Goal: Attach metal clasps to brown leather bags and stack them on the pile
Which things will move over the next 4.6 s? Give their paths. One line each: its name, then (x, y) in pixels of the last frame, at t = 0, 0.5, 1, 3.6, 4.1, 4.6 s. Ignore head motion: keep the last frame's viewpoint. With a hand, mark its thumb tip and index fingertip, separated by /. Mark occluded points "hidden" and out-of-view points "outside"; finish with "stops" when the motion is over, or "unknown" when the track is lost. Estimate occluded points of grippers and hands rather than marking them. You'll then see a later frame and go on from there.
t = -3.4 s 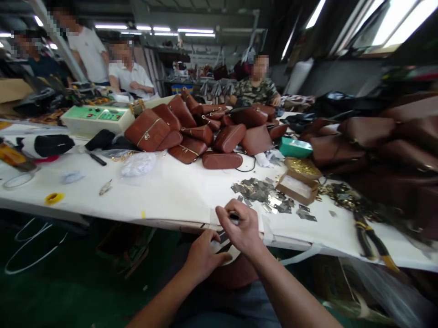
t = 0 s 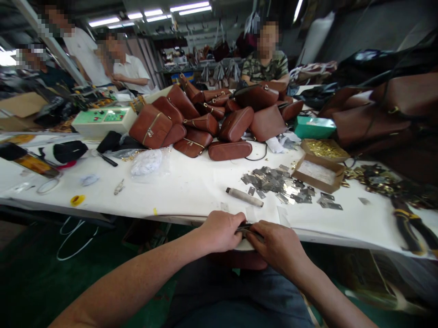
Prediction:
brown leather bag: (241, 253) (248, 255) (255, 256) hidden hidden hidden
brown leather bag: (237, 124) (237, 124) (237, 124) (237, 124) (241, 130) (247, 138)
left hand: (244, 235)/(243, 227) (252, 239)/(262, 232) (249, 239)/(253, 235) unknown

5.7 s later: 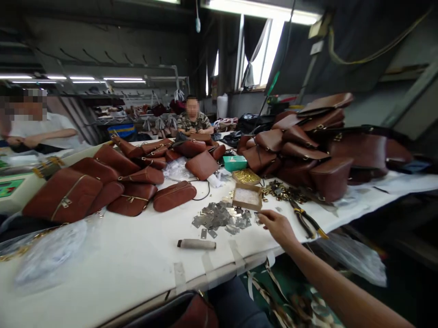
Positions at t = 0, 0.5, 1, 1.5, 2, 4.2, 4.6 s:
brown leather bag: hidden hidden (202, 314) outside outside hidden hidden
gold metal clasp: hidden (264, 195) (266, 215) (182, 288) (186, 283) hidden hidden
right hand: (259, 214)/(257, 213) (262, 200)/(262, 197) (266, 211)/(269, 217) (184, 295)/(185, 287) (192, 294)/(189, 285) unknown

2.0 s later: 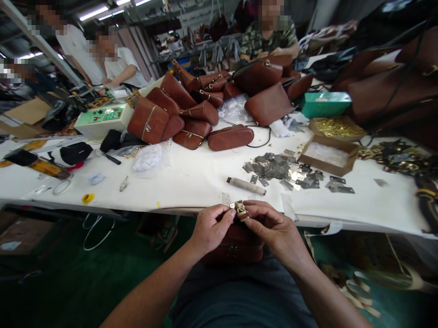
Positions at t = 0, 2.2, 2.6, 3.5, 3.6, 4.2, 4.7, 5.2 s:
brown leather bag: (234, 246) hidden hidden hidden hidden (229, 245) (234, 237) (232, 239)
gold metal clasp: (240, 210) hidden hidden hidden hidden (238, 231) (248, 233) (254, 233)

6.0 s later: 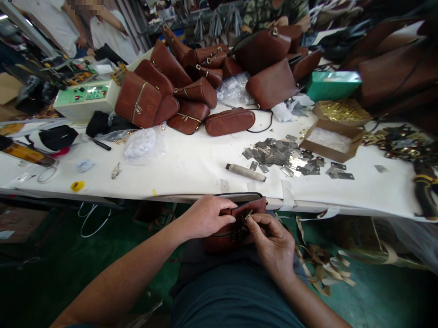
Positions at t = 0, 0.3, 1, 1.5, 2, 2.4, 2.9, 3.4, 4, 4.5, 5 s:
brown leather bag: (231, 227) (231, 228) (232, 226) (233, 226) (232, 226) (232, 227) (232, 229) (229, 228) (231, 228) (238, 229) (239, 240)
gold metal clasp: (248, 217) (245, 217) (243, 213) (242, 213) (243, 214) (242, 214) (242, 218) (241, 214) (240, 214) (243, 233) (241, 240)
left hand: (235, 219)/(241, 217) (233, 221)/(241, 219) (242, 222)/(239, 216) (243, 221)/(237, 222) (228, 220)/(232, 201) (229, 220)/(237, 215) (228, 220)/(241, 213) (229, 220)/(233, 218) (234, 225)/(235, 218) (237, 229)/(237, 226) (232, 236)/(236, 235)
right hand: (249, 219)/(248, 221) (247, 219)/(246, 222) (244, 215)/(244, 217) (244, 215)/(243, 219) (245, 218)/(245, 220) (244, 218)/(244, 220) (243, 220)/(243, 224) (243, 216)/(244, 221) (241, 217)/(242, 222) (249, 232)/(247, 215) (247, 239)/(246, 236)

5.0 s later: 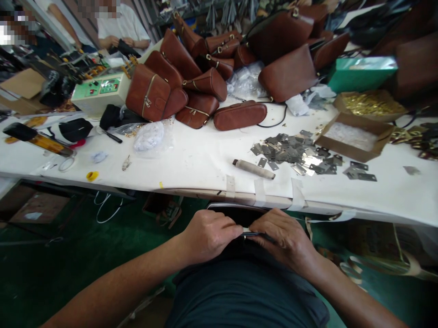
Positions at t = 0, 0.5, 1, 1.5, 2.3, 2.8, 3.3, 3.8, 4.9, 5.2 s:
brown leather bag: (243, 238) (236, 238) (184, 226) (216, 209) (220, 197) (221, 195) (220, 195) (219, 194) stops
small metal backing plate: hidden hidden hidden hidden hidden hidden (299, 162) (305, 160) (237, 198) (238, 199)
left hand: (236, 233)/(240, 232) (224, 234)/(226, 237) (194, 251)/(188, 266) (238, 250)/(243, 241) (227, 232)/(237, 203) (210, 227)/(238, 206) (210, 228)/(237, 205) (208, 228)/(234, 205) (211, 226)/(235, 200) (210, 225)/(235, 198)
right hand: (251, 237)/(250, 234) (249, 240)/(241, 237) (199, 253)/(206, 233) (248, 213)/(243, 207) (246, 200)/(250, 202) (245, 200)/(247, 204) (300, 164)/(302, 163) (308, 159)/(310, 160) (237, 197)/(241, 197) (236, 196)/(241, 196)

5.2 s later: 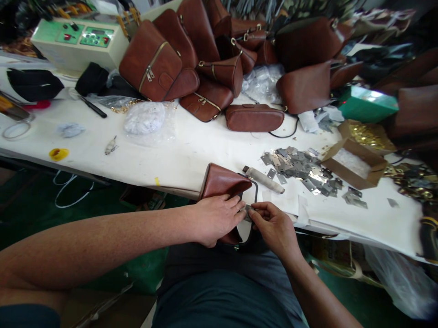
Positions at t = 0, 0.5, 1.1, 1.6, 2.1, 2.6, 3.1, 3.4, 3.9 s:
tape-wrapped metal hand tool: (264, 179) (264, 179) (264, 179) (262, 179) (287, 179) (266, 200) (295, 215) (283, 210) (263, 239)
right hand: (249, 210)/(251, 209) (249, 210)/(251, 208) (249, 210)/(251, 208) (266, 190)/(266, 182) (293, 172)/(285, 166) (264, 177)/(268, 195) (286, 201)/(284, 219) (262, 200)/(264, 214) (252, 229)/(252, 233)

